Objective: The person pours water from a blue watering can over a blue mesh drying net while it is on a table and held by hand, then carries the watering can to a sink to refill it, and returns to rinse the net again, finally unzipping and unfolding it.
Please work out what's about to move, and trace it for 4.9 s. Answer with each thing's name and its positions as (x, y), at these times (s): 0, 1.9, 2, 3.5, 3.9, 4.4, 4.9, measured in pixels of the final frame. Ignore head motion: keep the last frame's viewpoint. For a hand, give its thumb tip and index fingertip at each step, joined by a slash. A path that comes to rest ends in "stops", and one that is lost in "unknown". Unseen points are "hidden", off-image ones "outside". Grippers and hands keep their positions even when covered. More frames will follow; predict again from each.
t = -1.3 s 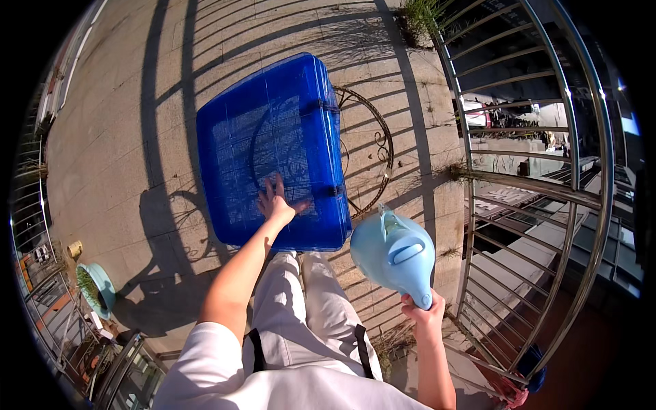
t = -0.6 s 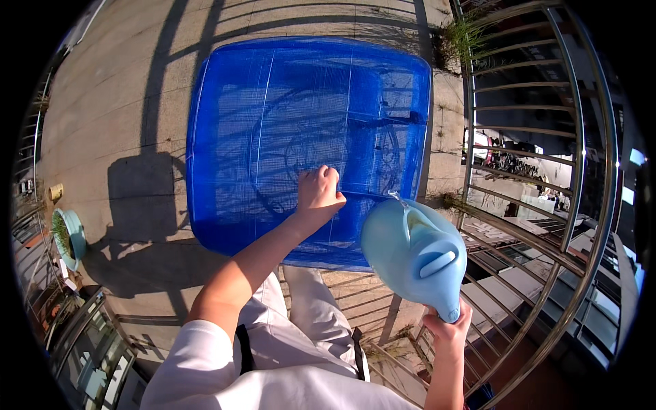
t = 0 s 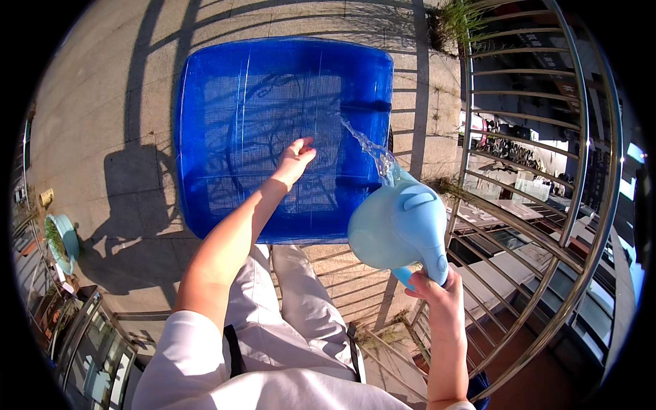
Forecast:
blue mesh drying net: (284, 138) (218, 136) (216, 138) (273, 151) (283, 159) stops
light blue watering can: (398, 225) (192, 118) (189, 119) (280, 243) (315, 278) (320, 279) (286, 293)
left hand: (313, 149)/(312, 141) (210, 119)/(203, 113) (208, 122)/(201, 116) (202, 147)/(200, 139) (207, 183)/(194, 165) (273, 160)/(265, 159) (218, 199)/(217, 194)
right hand: (415, 276)/(421, 274) (197, 128)/(234, 149) (192, 120)/(231, 144) (282, 277)/(295, 284) (312, 304)/(331, 308) (323, 314)/(338, 312) (286, 321)/(309, 319)

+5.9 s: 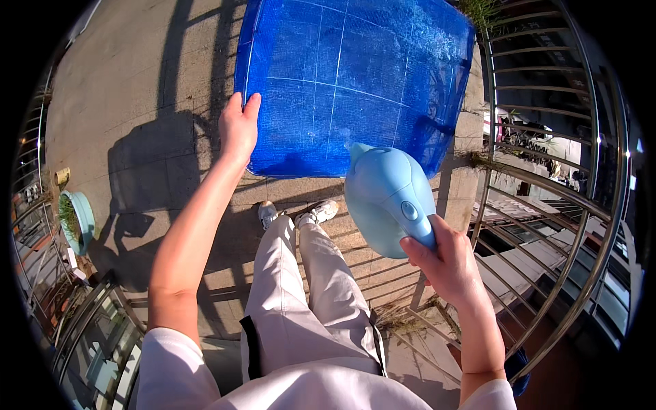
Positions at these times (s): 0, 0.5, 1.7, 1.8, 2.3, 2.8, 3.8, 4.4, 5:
blue mesh drying net: (351, 84) (356, 82) (363, 75) (389, 65) outside (385, 5) (348, 60) (344, 33) outside
light blue watering can: (390, 201) (421, 224) (526, 253) (549, 261) hidden hidden (617, 268) hidden hidden
left hand: (267, 99)/(260, 114) (299, 117)/(273, 138) outside/(302, 34) outside/(339, 20) unknown
right hand: (401, 242)/(422, 246) (436, 288)/(463, 282) (542, 256)/(545, 265) (578, 254)/(568, 264) unknown

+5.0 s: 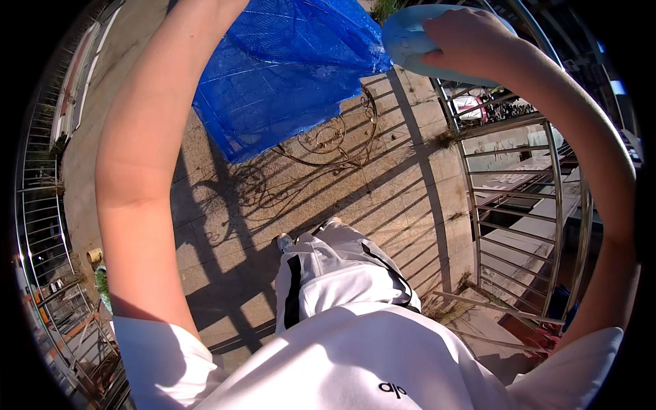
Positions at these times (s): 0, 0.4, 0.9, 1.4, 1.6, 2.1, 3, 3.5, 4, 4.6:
blue mesh drying net: (285, 64) (256, 2) (236, 23) (261, 46) (288, 65) (286, 53) (323, 49) (319, 57) (288, 80) (283, 79)
light blue watering can: (443, 43) (497, 142) (485, 182) (460, 187) (455, 199) (472, 213) (461, 231) (457, 210) (428, 200) (397, 220)
right hand: (425, 56)/(436, 41) (493, 136)/(506, 130) (485, 177)/(495, 179) (474, 176)/(472, 185) (467, 191)/(468, 200) (483, 206)/(482, 212) (473, 227)/(471, 232) (466, 216)/(465, 220) (438, 206)/(438, 210) (411, 229)/(409, 237)

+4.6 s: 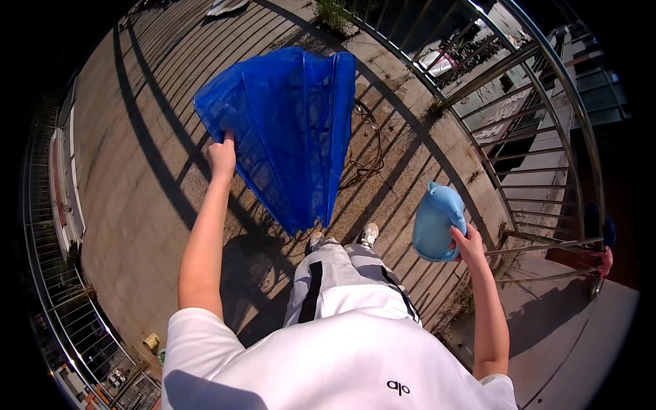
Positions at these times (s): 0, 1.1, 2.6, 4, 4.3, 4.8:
blue mesh drying net: (285, 131) (308, 143) (295, 134) (267, 149) (260, 129) (309, 124)
light blue watering can: (439, 223) (432, 268) (371, 166) (422, 221) (444, 249) (458, 253)
left hand: (232, 125)/(235, 145) (251, 131)/(246, 131) (288, 196)/(274, 159) (218, 164)/(220, 148) (216, 129)/(216, 99) (288, 120)/(275, 126)
right hand: (454, 228)/(454, 234) (442, 273)/(440, 279) (336, 183)/(353, 180) (420, 230)/(426, 229) (449, 260)/(453, 260) (462, 264)/(465, 265)

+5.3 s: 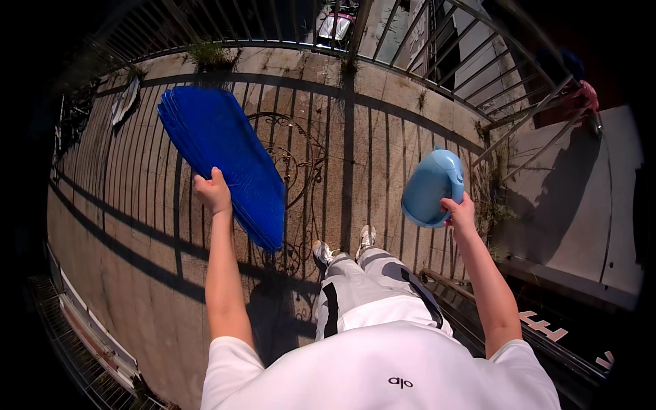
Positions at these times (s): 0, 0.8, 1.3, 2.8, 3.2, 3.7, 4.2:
blue mesh drying net: (226, 161) (234, 228) (165, 203) (300, 210) (300, 210) (300, 210) hidden
light blue watering can: (432, 190) (441, 195) (434, 195) (414, 264) (434, 355) (443, 400) outside
left hand: (214, 170)/(208, 175) (224, 287)/(223, 291) (153, 272)/(144, 265) (293, 270)/(286, 251) (375, 309)/(376, 294) (457, 358)/(462, 355) (507, 374)/(508, 372)
right hand: (444, 200)/(448, 196) (452, 208)/(456, 205) (448, 203)/(452, 201) (426, 293)/(431, 280) (433, 374)/(437, 370) (436, 409)/(436, 408) outside

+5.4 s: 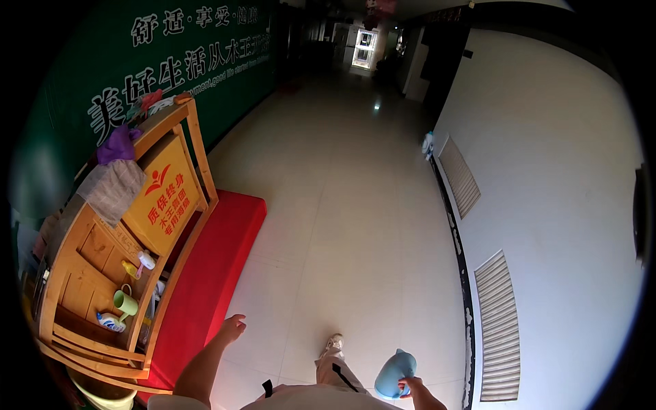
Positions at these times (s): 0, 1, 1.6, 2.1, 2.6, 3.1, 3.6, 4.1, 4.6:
light blue watering can: (396, 375) (383, 178) (369, 136) (359, 114) (343, 96) (331, 80) (314, 64) (296, 57) (283, 54)
left hand: (242, 329)/(239, 321) (282, 162)/(279, 160) (290, 161)/(288, 164) (302, 103)/(299, 102) (288, 107)/(286, 108) (286, 90)/(284, 91) (304, 63)/(303, 64) (297, 54)/(294, 54) (285, 51)/(281, 51)
right hand: (398, 382)/(401, 382) (386, 181)/(387, 182) (370, 136)/(372, 139) (361, 114)/(363, 115) (346, 96)/(347, 97) (334, 79)/(335, 81) (317, 64)/(317, 66) (300, 57)/(300, 57) (287, 54)/(287, 55)

